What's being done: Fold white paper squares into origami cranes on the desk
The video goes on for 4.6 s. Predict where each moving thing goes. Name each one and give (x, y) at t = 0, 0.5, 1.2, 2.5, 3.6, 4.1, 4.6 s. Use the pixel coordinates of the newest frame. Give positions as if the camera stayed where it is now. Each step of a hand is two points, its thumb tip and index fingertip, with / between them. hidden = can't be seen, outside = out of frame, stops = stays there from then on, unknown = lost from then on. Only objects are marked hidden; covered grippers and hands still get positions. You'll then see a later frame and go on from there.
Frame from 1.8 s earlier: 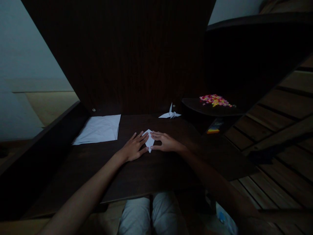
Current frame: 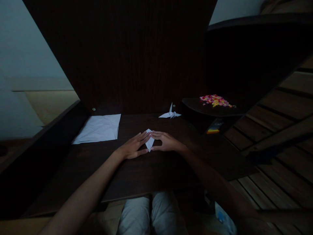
right hand: (152, 151)/(147, 136) (152, 151)/(147, 135) (151, 149)/(148, 136) (154, 140)/(152, 131) (154, 135)/(153, 127) (154, 133)/(154, 130) (155, 141)/(151, 138)

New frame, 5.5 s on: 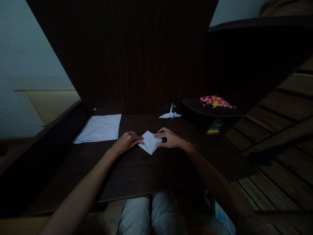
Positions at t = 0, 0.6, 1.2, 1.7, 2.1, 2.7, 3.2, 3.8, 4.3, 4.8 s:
partly folded white origami paper: (150, 142) (149, 142) (150, 142) (150, 142) (150, 139) (149, 137) (149, 137) (150, 136) stops
left hand: (143, 143)/(145, 142) (142, 145)/(145, 138) (144, 143)/(146, 136) (142, 140)/(146, 132) (142, 136)/(144, 133) (141, 135)/(143, 131) (142, 136)/(143, 132) stops
right hand: (157, 147)/(152, 140) (157, 143)/(152, 139) (156, 139)/(151, 137) (156, 139)/(151, 134) (154, 134)/(154, 135) (153, 137)/(154, 126) (150, 141)/(148, 134) (149, 144)/(148, 136) (153, 138)/(151, 131) (148, 143)/(145, 136)

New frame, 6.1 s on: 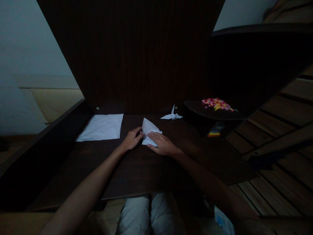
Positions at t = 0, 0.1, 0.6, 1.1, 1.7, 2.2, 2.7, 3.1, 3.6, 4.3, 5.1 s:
right hand: (148, 146)/(146, 136) (148, 146)/(146, 136) (149, 145)/(147, 136) (149, 146)/(147, 136) (150, 148)/(147, 139) (150, 147)/(149, 133) (150, 146)/(147, 135) (150, 146)/(148, 141) (151, 145)/(148, 144) (155, 142)/(159, 145) (154, 143)/(150, 139)

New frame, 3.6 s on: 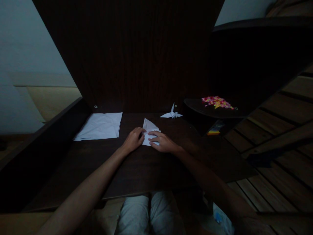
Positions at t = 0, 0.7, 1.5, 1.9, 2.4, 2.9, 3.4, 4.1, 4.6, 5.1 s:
left hand: (144, 135)/(147, 133) (144, 136)/(143, 134) (145, 137)/(147, 131) (145, 137)/(147, 133) (144, 137)/(144, 129) stops
right hand: (150, 144)/(147, 143) (154, 141)/(158, 143) (154, 142)/(150, 137) (154, 141)/(150, 140) (159, 144)/(156, 145) (155, 138)/(151, 134) (154, 141)/(148, 135) (158, 142)/(154, 141) (158, 145)/(153, 141) (158, 145)/(154, 142)

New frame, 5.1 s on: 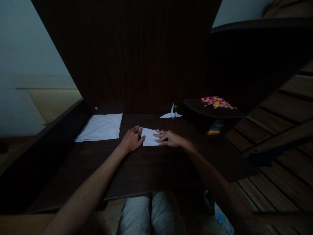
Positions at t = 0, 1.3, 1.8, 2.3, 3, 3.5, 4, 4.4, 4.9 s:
left hand: (145, 137)/(142, 129) (144, 135)/(135, 123) (142, 134)/(142, 134) (147, 139)/(148, 133) (146, 137)/(146, 137) (143, 129)/(142, 129) unknown
right hand: (158, 146)/(154, 143) (157, 145)/(153, 141) (152, 142)/(149, 134) (154, 135)/(151, 133) (155, 136)/(151, 131) (154, 132)/(157, 123) (154, 134)/(153, 128) (157, 133)/(156, 125) (157, 138)/(150, 134)

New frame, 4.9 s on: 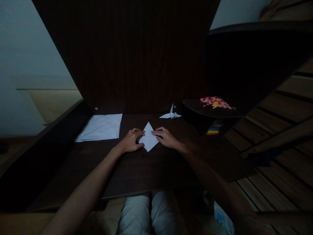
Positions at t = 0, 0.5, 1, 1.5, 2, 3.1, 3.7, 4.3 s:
left hand: (143, 145)/(147, 136) (144, 144)/(147, 135) (143, 145)/(147, 135) (143, 145)/(147, 135) (142, 145)/(147, 135) (141, 141)/(147, 134) (142, 140)/(147, 132) (143, 133)/(144, 130)
right hand: (156, 138)/(150, 134) (154, 146)/(150, 134) (155, 149)/(150, 134) (154, 144)/(150, 135) (155, 142)/(150, 135) (156, 138)/(151, 133) (157, 141)/(151, 133) (156, 137)/(153, 125)

